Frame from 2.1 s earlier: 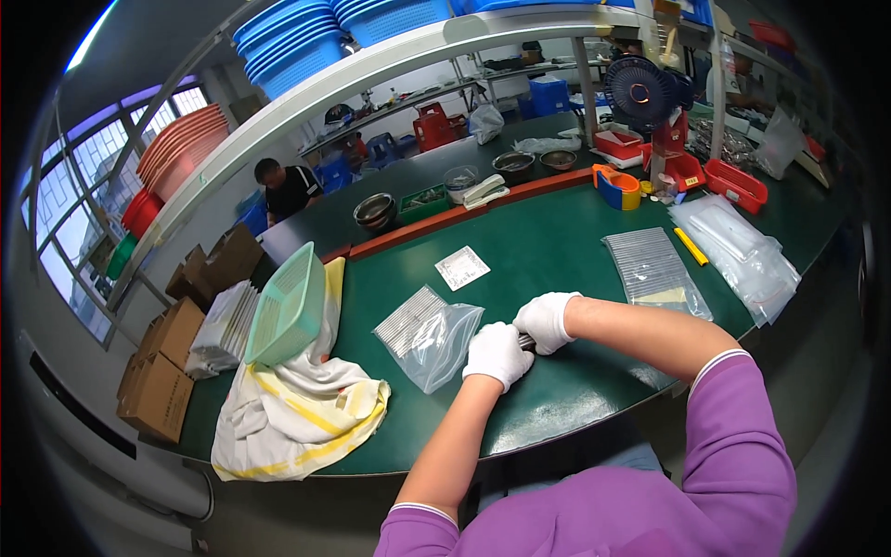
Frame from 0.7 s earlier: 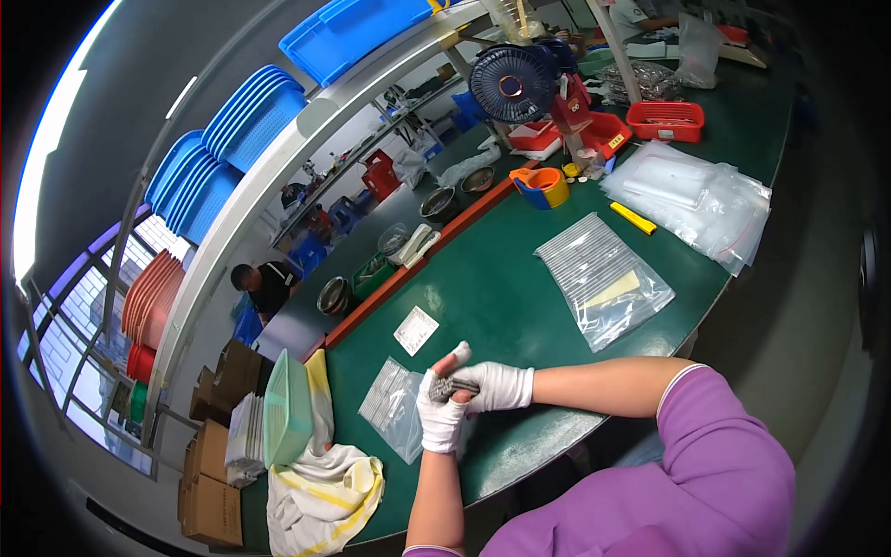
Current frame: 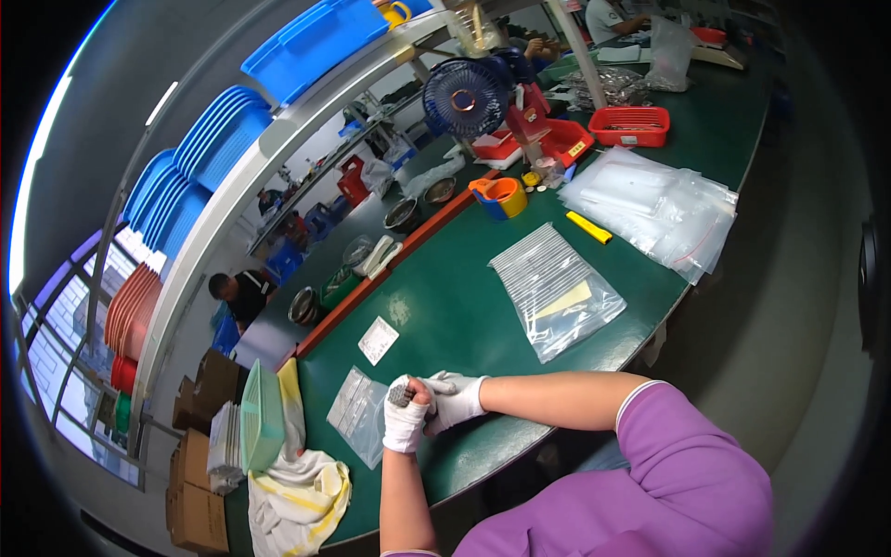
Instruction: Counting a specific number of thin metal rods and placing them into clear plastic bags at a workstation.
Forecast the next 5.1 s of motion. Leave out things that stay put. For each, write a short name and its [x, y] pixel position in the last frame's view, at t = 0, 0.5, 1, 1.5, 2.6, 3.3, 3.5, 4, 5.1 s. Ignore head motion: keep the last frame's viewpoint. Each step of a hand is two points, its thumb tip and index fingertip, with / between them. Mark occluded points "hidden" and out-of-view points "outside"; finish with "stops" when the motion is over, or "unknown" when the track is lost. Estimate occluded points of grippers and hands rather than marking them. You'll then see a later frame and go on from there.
bundle of thin metal rods: [412, 401] [435, 376] [440, 379] [417, 395] [410, 403] [454, 374] [447, 376] [448, 371] [445, 365]
green plastic basket: [260, 416] [260, 416] [260, 416] [260, 416] [260, 416] [261, 412] [252, 412] [273, 384] [305, 363]
left hand: [430, 389]/[422, 394] [452, 372]/[446, 376] [456, 374]/[449, 376] [436, 387]/[427, 390] [419, 404]/[404, 374] [282, 435]/[268, 430] [291, 445]/[281, 441] [297, 423]/[274, 411] [289, 452]/[282, 451]
right hand: [430, 429]/[428, 413] [442, 417]/[426, 400] [444, 415]/[429, 399] [434, 426]/[418, 407] [419, 426]/[413, 414] [445, 407]/[449, 396] [441, 406]/[448, 397] [440, 403]/[450, 394] [436, 395]/[452, 381]

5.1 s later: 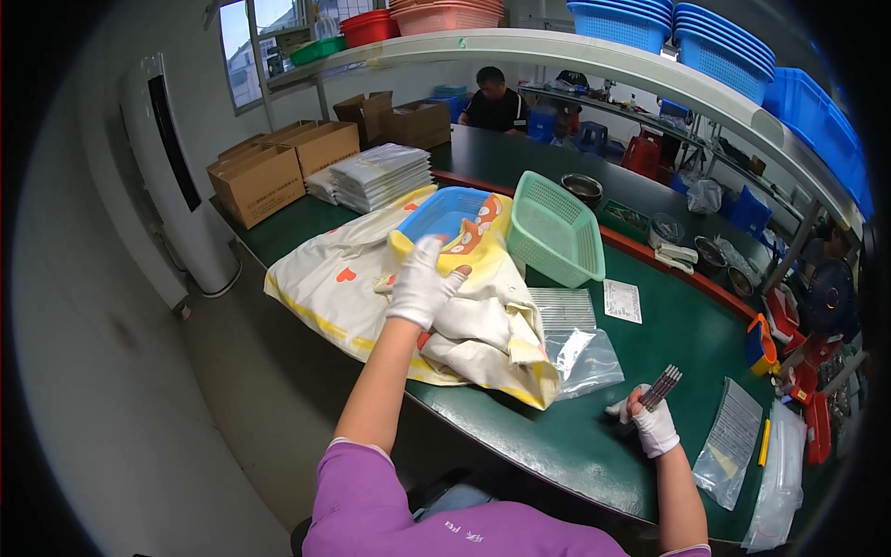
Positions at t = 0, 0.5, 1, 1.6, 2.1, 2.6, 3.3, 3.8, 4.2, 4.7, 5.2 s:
bundle of thin metal rods: [653, 395] [655, 394] [652, 400] [624, 389] [618, 385] [627, 382] [634, 373] [638, 374] [638, 379] [631, 373] [629, 372]
green plastic basket: [555, 230] [555, 230] [555, 230] [555, 230] [529, 211] [499, 199] [567, 235] stops
clear plastic bag filled with many rods: [728, 441] [728, 441] [728, 441] [728, 441] [728, 441] [728, 441] [728, 441] [729, 434] [729, 415] stops
left hand: [455, 269]/[449, 258] [453, 269]/[446, 259] [558, 340]/[557, 318] [424, 209]/[412, 174] [464, 216]/[471, 207] [447, 202]/[442, 179] [655, 378]/[651, 370] [660, 364]/[649, 365] [657, 366]/[647, 366] [653, 360]/[645, 355] [650, 351]/[641, 348]
right hand: [629, 405]/[631, 404] [633, 403]/[635, 402] [635, 406]/[634, 405] [605, 391]/[604, 395] [599, 387]/[598, 389] [606, 382]/[608, 377] [613, 406]/[623, 380] [704, 475]/[713, 467] [745, 412]/[748, 408] [728, 475]/[724, 467] [721, 466]/[723, 466]

